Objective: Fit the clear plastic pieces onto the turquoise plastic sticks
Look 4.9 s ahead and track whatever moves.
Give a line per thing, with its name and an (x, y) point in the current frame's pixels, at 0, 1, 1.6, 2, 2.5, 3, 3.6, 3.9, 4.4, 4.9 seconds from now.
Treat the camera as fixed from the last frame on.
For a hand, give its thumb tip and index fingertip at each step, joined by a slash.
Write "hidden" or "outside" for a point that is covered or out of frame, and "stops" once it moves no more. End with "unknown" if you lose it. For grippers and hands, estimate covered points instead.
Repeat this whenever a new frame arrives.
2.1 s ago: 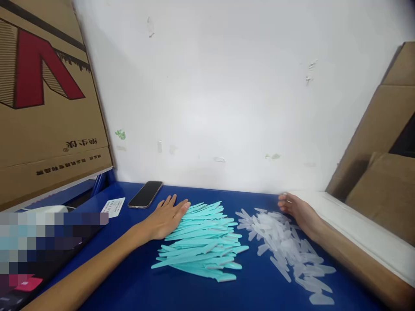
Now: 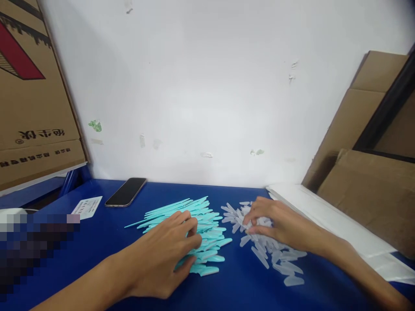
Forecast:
turquoise plastic stick: hidden (185, 241) (192, 235) (194, 231) (192, 240) (192, 248) (190, 252) (191, 251) (166, 191) (154, 201)
clear plastic cap: hidden (236, 227) (228, 224) (228, 223) (222, 233) (221, 242) (220, 246) (220, 245) (186, 185) (169, 195)
left hand: (194, 257)/(194, 258) (192, 250)/(191, 258) (198, 238)/(198, 243) (183, 232)/(203, 231) (190, 242)/(211, 239) (195, 246)/(214, 244) (196, 250)/(217, 249) (198, 252)/(216, 250) (168, 193)/(175, 188) (155, 196)/(160, 199)
right hand: (247, 230)/(245, 227) (242, 229)/(238, 237) (238, 232)/(226, 226) (241, 231)/(225, 223) (236, 244)/(222, 236) (235, 252)/(221, 242) (235, 256)/(220, 246) (235, 256)/(220, 246) (245, 224)/(232, 215) (239, 227)/(233, 226)

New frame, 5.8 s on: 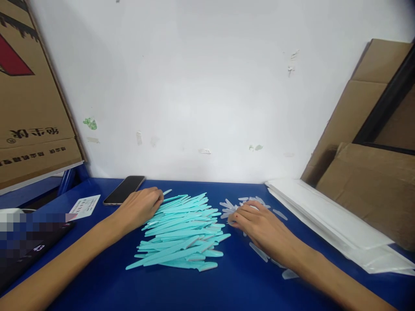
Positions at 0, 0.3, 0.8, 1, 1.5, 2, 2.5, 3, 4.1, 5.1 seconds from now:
turquoise plastic stick: (160, 202) (167, 187) (180, 209) (184, 216) (186, 225) (149, 193) hidden hidden hidden (151, 196)
clear plastic cap: (230, 218) (227, 215) (229, 208) (227, 213) (222, 222) (168, 188) stops
turquoise plastic stick: hidden hidden hidden hidden hidden hidden hidden (161, 207) (166, 192) (181, 212)
clear plastic cap: hidden hidden hidden hidden hidden hidden hidden hidden (229, 225) (226, 217)
left hand: (160, 197)/(159, 204) (165, 187)/(166, 188) (176, 206)/(189, 209) (178, 210)/(192, 215) (180, 211)/(197, 212) (147, 193)/(148, 200) (162, 201)/(164, 205) (163, 203)/(163, 208) (165, 191)/(173, 188) (180, 213)/(194, 212)
right hand: (243, 220)/(232, 227) (236, 220)/(229, 218) (241, 215)/(232, 207) (239, 219)/(228, 212) (233, 229)/(221, 217) (238, 224)/(224, 219) (239, 224)/(225, 219) (238, 220)/(230, 216) (233, 227)/(231, 228) (237, 220)/(228, 213)

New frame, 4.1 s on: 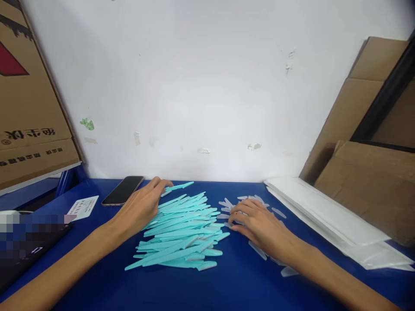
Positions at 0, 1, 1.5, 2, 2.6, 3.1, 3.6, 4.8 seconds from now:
turquoise plastic stick: (165, 192) (180, 212) (183, 217) (187, 228) (151, 197) hidden hidden hidden
clear plastic cap: (228, 225) (225, 216) (222, 216) (220, 227) (171, 190) hidden hidden hidden
turquoise plastic stick: hidden hidden hidden hidden hidden (160, 204) (160, 200) (181, 210)
clear plastic cap: hidden hidden hidden hidden hidden hidden (236, 212) (229, 207)
left hand: (164, 191)/(171, 188) (179, 213)/(193, 212) (184, 217)/(196, 215) (192, 228)/(206, 228) (150, 194)/(147, 200) (163, 202)/(164, 206) (159, 200)/(158, 207) (181, 209)/(189, 212)
right hand: (232, 226)/(230, 227) (236, 219)/(227, 212) (233, 222)/(224, 217) (230, 234)/(221, 228) (235, 219)/(236, 221) (233, 220)/(236, 222) (237, 214)/(236, 214) (240, 211)/(233, 206)

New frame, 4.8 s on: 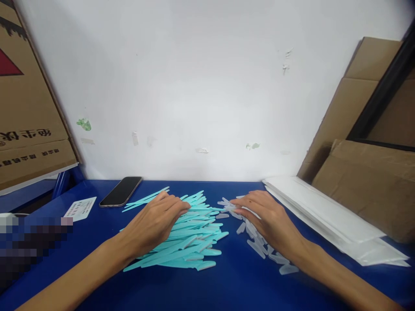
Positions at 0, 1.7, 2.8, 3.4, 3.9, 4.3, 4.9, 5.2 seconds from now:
turquoise plastic stick: (180, 210) (152, 201) hidden (153, 198) stops
clear plastic cap: (228, 206) (173, 199) hidden (174, 198) stops
turquoise plastic stick: hidden hidden (168, 195) (180, 211) (185, 212) (186, 212) (187, 219) (189, 227)
clear plastic cap: hidden hidden (231, 213) (226, 209) (224, 213) (222, 214) (221, 218) (220, 226)
left hand: (179, 210)/(188, 212) (152, 197)/(153, 200) (168, 194)/(171, 196) (185, 215)/(186, 217) (185, 216)/(185, 218) (185, 215)/(186, 218) (190, 223)/(191, 223) (195, 230)/(195, 233)
right hand: (238, 210)/(231, 205) (235, 237)/(220, 231) (233, 213)/(231, 214) (236, 215)/(228, 207) (233, 220)/(224, 213) (234, 219)/(226, 213) (231, 225)/(223, 220) (230, 232)/(223, 227)

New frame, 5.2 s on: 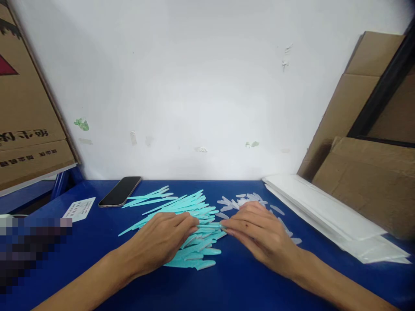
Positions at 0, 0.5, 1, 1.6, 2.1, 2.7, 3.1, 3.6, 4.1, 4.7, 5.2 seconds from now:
turquoise plastic stick: (188, 226) (189, 228) (189, 229) (175, 195) (152, 197) hidden hidden hidden hidden hidden hidden
clear plastic cap: (220, 225) (220, 227) (220, 228) (207, 183) (173, 194) hidden hidden hidden hidden hidden hidden
turquoise plastic stick: hidden hidden hidden hidden hidden hidden hidden (160, 208) (160, 203) (167, 193) (178, 207)
clear plastic cap: hidden hidden hidden hidden hidden hidden hidden (232, 218) (230, 212) (225, 211) (222, 216)
left hand: (195, 229)/(195, 233) (194, 232)/(195, 233) (194, 234)/(194, 237) (174, 200)/(177, 196) (150, 196)/(147, 204) (162, 199)/(161, 201) (164, 202)/(161, 208) (163, 202)/(161, 208) (162, 201)/(161, 208) (171, 194)/(174, 193) (183, 207)/(186, 210)
right hand: (230, 231)/(222, 226) (232, 234)/(223, 229) (232, 235)/(223, 229) (243, 214)/(233, 201) (239, 216)/(229, 209) (238, 212)/(227, 206) (235, 220)/(223, 210) (235, 216)/(233, 220) (236, 214)/(233, 218) (234, 218)/(225, 211) (231, 221)/(223, 215)

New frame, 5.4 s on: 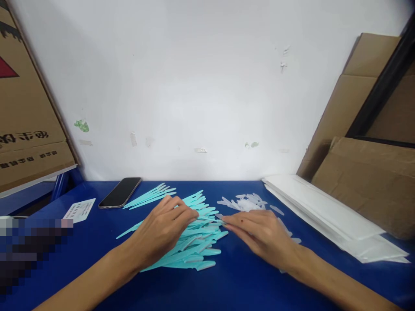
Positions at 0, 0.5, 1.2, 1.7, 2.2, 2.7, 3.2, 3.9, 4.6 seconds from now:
turquoise plastic stick: (186, 218) (165, 187) hidden hidden hidden hidden hidden hidden hidden
clear plastic cap: (220, 221) (187, 184) hidden hidden hidden hidden hidden hidden hidden
turquoise plastic stick: hidden hidden hidden (157, 207) (157, 195) (166, 201) (169, 205) (180, 216) (187, 230)
clear plastic cap: hidden hidden hidden hidden (222, 215) (222, 215) (226, 212) (222, 219) (216, 227)
left hand: (186, 216)/(195, 219) (160, 190)/(167, 189) (168, 204)/(168, 206) (165, 202)/(160, 206) (166, 193)/(167, 193) (165, 200)/(185, 194) (172, 205)/(186, 200) (178, 215)/(198, 213) (192, 233)/(210, 225)
right hand: (230, 228)/(220, 222) (238, 212)/(226, 206) (234, 221)/(222, 219) (236, 214)/(226, 210) (229, 227)/(219, 222) (232, 223)/(218, 218) (248, 218)/(225, 214) (233, 224)/(222, 219) (229, 238)/(215, 228)

